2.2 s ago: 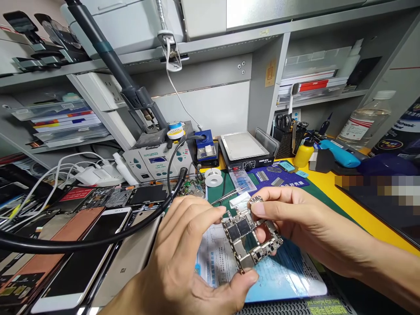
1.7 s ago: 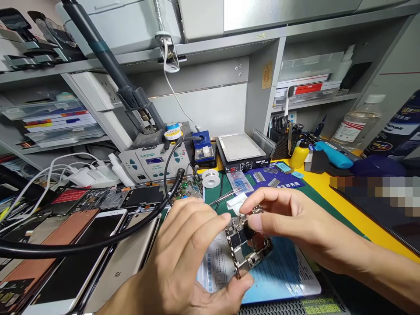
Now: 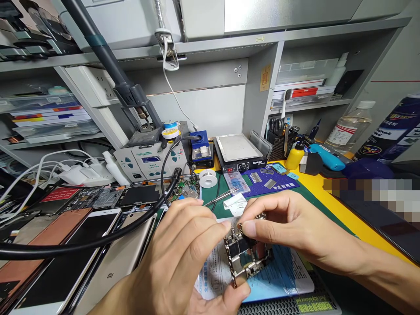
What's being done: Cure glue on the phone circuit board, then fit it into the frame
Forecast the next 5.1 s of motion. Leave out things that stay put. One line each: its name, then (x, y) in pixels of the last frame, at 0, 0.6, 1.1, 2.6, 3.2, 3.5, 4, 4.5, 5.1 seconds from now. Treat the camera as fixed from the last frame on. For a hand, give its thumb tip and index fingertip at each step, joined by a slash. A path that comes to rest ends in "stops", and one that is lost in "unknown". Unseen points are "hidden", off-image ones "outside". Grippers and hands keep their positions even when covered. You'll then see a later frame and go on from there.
phone circuit board: (247, 249) (248, 250) (248, 252) (248, 248) (245, 244) (249, 246) (250, 245) (251, 245) (247, 230)
left hand: (232, 270)/(229, 230) (233, 268)/(234, 234) (235, 273)/(232, 236) (234, 274)/(231, 232) (235, 268)/(227, 226) (246, 271)/(230, 224) (242, 262)/(235, 230) (243, 263)/(234, 230) (236, 254)/(224, 212)
right hand: (242, 234)/(241, 236) (242, 240)/(246, 240) (241, 241)/(245, 242) (241, 238)/(243, 237) (245, 239)/(232, 220) (243, 237)/(238, 244) (242, 247)/(249, 246) (241, 247)/(249, 245) (248, 212)/(246, 229)

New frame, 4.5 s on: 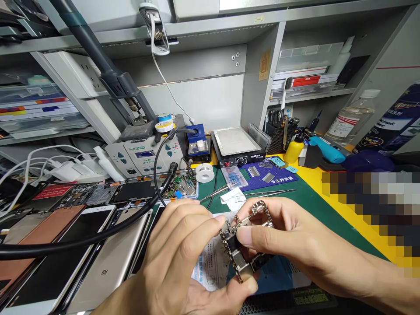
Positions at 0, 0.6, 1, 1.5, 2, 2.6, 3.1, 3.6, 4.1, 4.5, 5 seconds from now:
phone circuit board: (246, 242) (242, 226) (241, 223) (206, 192) (214, 196) (217, 198) (241, 227) (231, 232) (229, 236) (228, 235) (225, 224)
left hand: (238, 259)/(228, 227) (232, 250)/(218, 207) (223, 247)/(217, 208) (172, 198)/(227, 235) (179, 195)/(233, 239) (183, 195)/(239, 242) (221, 254)/(216, 205) (221, 226)/(219, 233) (223, 226)/(218, 240) (215, 212)/(214, 231) (211, 207)/(212, 226)
right hand: (235, 244)/(244, 242) (244, 207)/(241, 225) (255, 183)/(241, 206) (243, 206)/(224, 196) (240, 219)/(222, 217) (240, 217)/(231, 237) (248, 197)/(228, 212) (230, 241)/(231, 246) (226, 248)/(228, 254) (233, 226)/(217, 225) (234, 207)/(229, 219)

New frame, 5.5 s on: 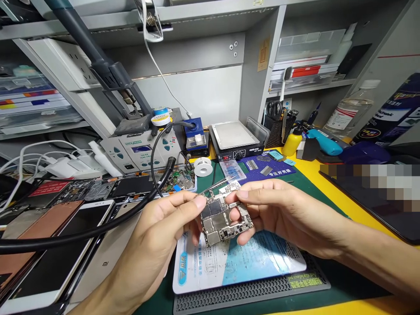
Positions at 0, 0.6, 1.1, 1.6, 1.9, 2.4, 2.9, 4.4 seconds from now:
phone circuit board: (224, 215) (225, 209) (211, 201) (221, 195) (223, 192) (222, 192) (221, 190) (213, 188)
left hand: (205, 198)/(208, 217) (225, 233)/(205, 175) (207, 219)/(203, 182) (214, 206)/(218, 205) (211, 212)/(214, 231) (213, 215)/(215, 231) (201, 207)/(211, 226) (211, 203)/(211, 208)
right hand: (235, 195)/(228, 207) (237, 188)/(223, 196) (240, 184)/(230, 184) (245, 206)/(240, 202) (242, 192)/(241, 196) (245, 189)/(241, 182) (244, 188)/(240, 188) (226, 220)/(231, 240)

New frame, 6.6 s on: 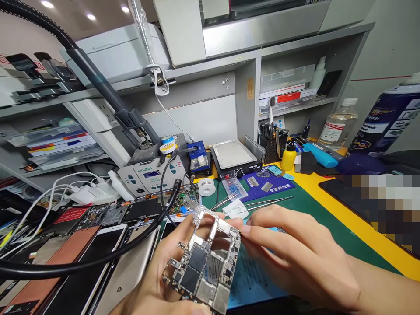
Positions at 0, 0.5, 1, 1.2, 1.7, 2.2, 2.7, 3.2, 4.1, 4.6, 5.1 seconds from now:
phone circuit board: (206, 260) (201, 263) (202, 260) (202, 264) (206, 259) (187, 221) (177, 215) (168, 213) (145, 220) (172, 219) (179, 229)
slim metal precision knife: (220, 204) (220, 204) (220, 204) (220, 204) (220, 204) (220, 204) (220, 204) (220, 204) (229, 169) (224, 184) (211, 215)
right hand: (251, 237)/(242, 236) (257, 248)/(242, 248) (249, 251)/(237, 240) (249, 254)/(233, 238) (246, 260)/(235, 247) (249, 196)/(243, 177) (263, 199)/(263, 194) (261, 186)/(260, 179) (225, 174)/(226, 174) (241, 188)/(232, 188) (208, 216)/(219, 242)

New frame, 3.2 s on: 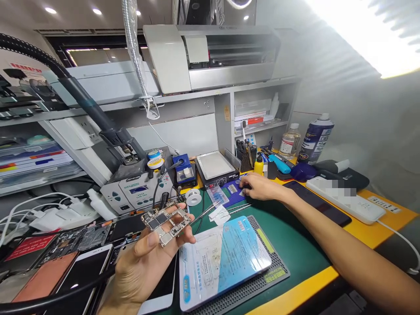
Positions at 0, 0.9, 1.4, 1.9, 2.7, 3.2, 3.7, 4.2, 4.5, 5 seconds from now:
phone circuit board: (167, 223) (150, 231) (168, 229) (175, 236) (179, 240) (180, 239) (186, 242) (184, 243) (182, 243) (179, 245)
slim metal precision knife: (205, 213) (213, 183) (210, 195) (202, 221) (197, 227) (198, 226) (199, 221) (200, 225) (201, 230) (201, 241)
left hand: (157, 232)/(178, 209) (143, 249)/(164, 210) (173, 219)/(179, 207) (182, 222)/(191, 214) (186, 227)/(198, 219) (185, 227)/(197, 218) (192, 232)/(201, 223) (191, 232)/(202, 225) (192, 235)/(202, 229) (190, 242)/(199, 237)
right hand: (239, 192)/(238, 186) (211, 186)/(211, 185) (223, 197)/(216, 197) (200, 221)/(209, 241) (196, 225)/(200, 257) (198, 224)/(201, 253) (200, 220)/(202, 246) (199, 223)/(197, 252) (200, 231)/(195, 254) (208, 248)/(196, 247)

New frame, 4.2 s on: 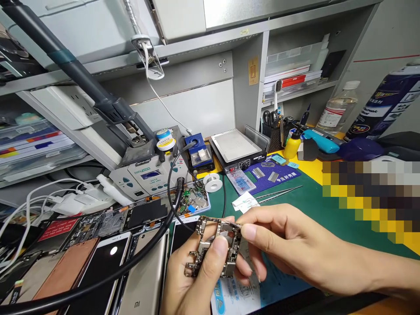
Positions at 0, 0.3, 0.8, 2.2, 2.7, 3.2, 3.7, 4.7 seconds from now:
phone circuit board: (214, 247) (213, 250) (210, 256) (203, 260) (204, 259) (207, 247) (211, 246) (221, 241)
slim metal precision knife: (236, 226) (239, 232) (242, 247) (240, 257) (240, 257) (235, 240) (234, 230) (253, 212)
left hand: (224, 234)/(233, 221) (228, 242)/(236, 227) (226, 253)/(238, 245) (222, 256)/(235, 255) (224, 258)/(236, 259) (226, 239)/(229, 257) (222, 229)/(226, 251) (224, 237)/(237, 245)
right hand: (240, 228)/(236, 266) (244, 242)/(236, 271) (257, 266)/(235, 260) (259, 268)/(241, 264) (261, 269)/(240, 266) (245, 253)/(228, 261) (241, 237)/(251, 256) (239, 233)/(253, 248)

